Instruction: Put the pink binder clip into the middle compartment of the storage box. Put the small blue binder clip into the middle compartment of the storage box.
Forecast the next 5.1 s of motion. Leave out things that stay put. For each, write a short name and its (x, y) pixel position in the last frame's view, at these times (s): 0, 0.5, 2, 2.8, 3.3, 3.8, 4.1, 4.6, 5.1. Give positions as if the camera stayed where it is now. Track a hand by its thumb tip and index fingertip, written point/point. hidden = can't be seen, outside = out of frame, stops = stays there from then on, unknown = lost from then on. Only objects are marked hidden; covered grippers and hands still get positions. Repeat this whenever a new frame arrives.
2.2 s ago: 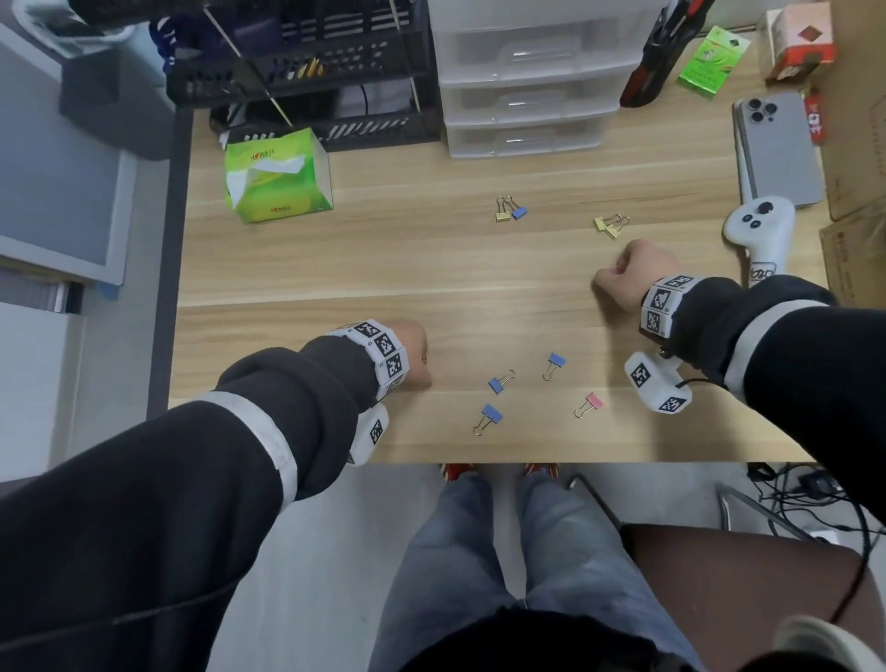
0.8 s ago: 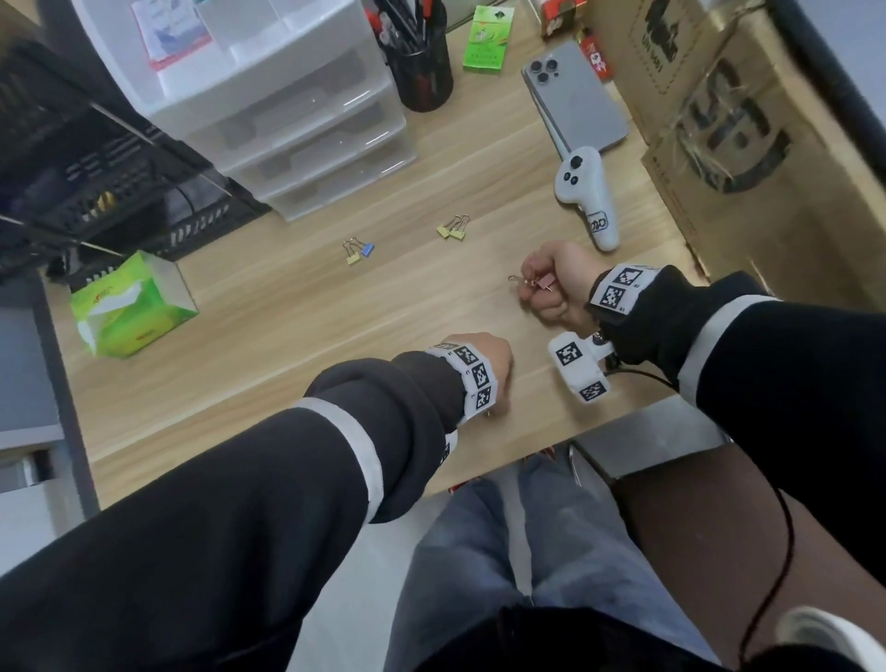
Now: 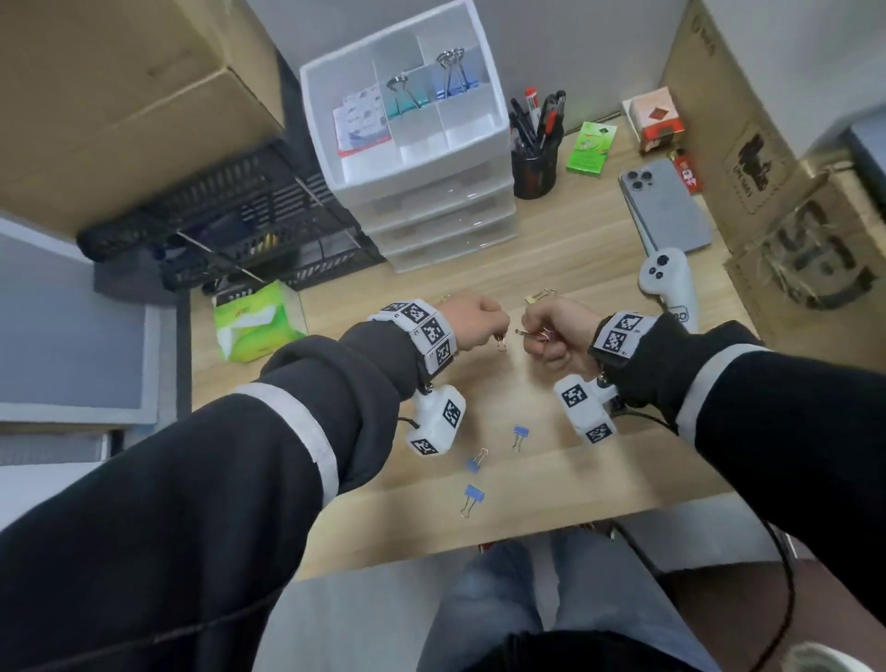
pink binder clip: (500, 341) (451, 253) hidden hidden hidden hidden hidden hidden hidden
bunch of pink binder clips: (540, 334) (499, 282) hidden hidden (440, 49) stops
left hand: (500, 326)/(501, 336) (450, 231)/(451, 250) (334, 157)/(328, 156) (353, 155)/(348, 172) (353, 152)/(347, 166) (359, 232)/(352, 249) (407, 310)/(397, 314) (451, 460)/(434, 439) (474, 463)/(459, 442)
right hand: (530, 330)/(534, 327) (477, 248)/(476, 271) outside (427, 42)/(433, 48) outside (464, 3)/(464, 15) (507, 170)/(508, 177) (508, 435)/(524, 421) (502, 444)/(519, 436)

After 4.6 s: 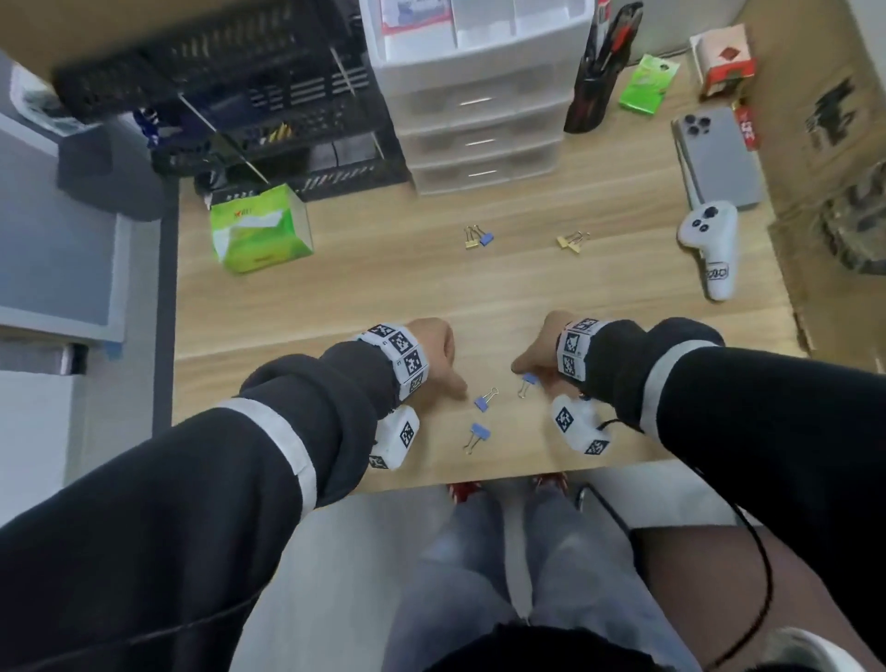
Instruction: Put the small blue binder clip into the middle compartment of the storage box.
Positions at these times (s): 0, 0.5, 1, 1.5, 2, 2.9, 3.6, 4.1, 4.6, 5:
small blue binder clip: (478, 435) (478, 435) (478, 435) (477, 433) (516, 380) (589, 282) hidden hidden hidden hidden
small blue binder clip: (486, 237) (486, 237) (486, 237) (486, 237) (486, 237) (532, 249) (525, 142) (500, 94) (477, 50) (477, 50)
left hand: (465, 393)/(447, 371) (483, 401)/(469, 379) (440, 350)/(450, 361) (429, 329)/(428, 343) (464, 271)/(462, 267) (542, 249)/(530, 241) (546, 122)/(551, 104) (390, 49)/(395, 46) (403, 76)/(409, 81) (416, 69)/(425, 83)
right hand: (525, 375)/(545, 362) (516, 385)/(535, 378) (507, 385)/(491, 389) (483, 443)/(464, 427) (507, 348)/(507, 353) (570, 261)/(584, 274) (529, 119)/(520, 118) unknown

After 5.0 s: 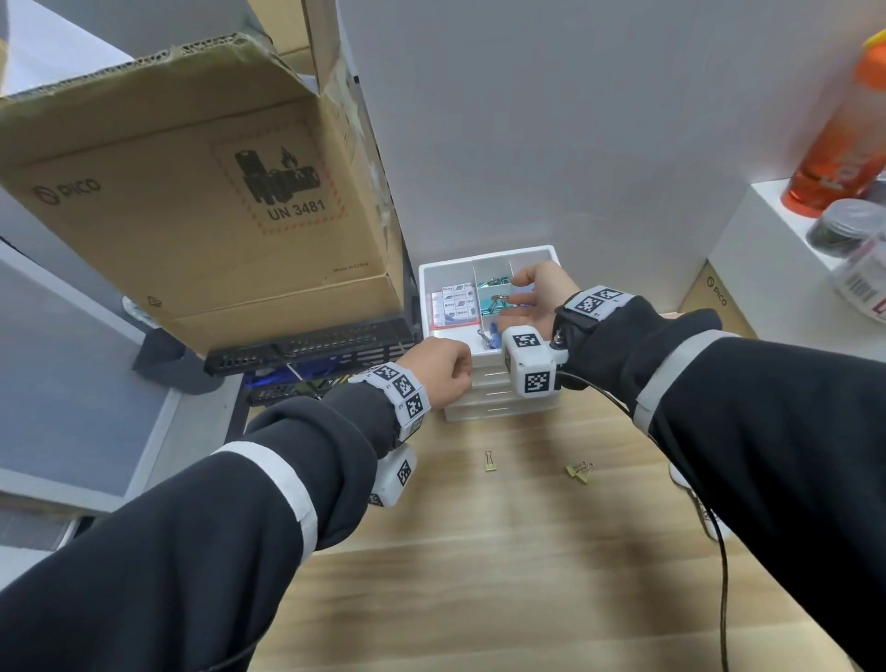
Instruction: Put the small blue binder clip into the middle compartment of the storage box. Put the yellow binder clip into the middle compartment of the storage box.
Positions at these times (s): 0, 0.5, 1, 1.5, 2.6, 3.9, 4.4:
pair of yellow binder clips: (577, 472) (577, 472) (576, 472) (563, 476) (546, 449) (535, 333) (535, 333)
left hand: (459, 371)/(465, 377) (472, 433)/(465, 433) (505, 484)/(499, 463) (491, 474)/(497, 473) (544, 406)/(534, 439) (475, 355)/(464, 348) (480, 364)/(474, 336)
right hand: (511, 288)/(502, 297) (571, 365)/(569, 368) (579, 492)/(582, 467) (564, 481)/(566, 471) (528, 430)/(527, 442) (535, 308)/(541, 310) (575, 373)/(572, 377)

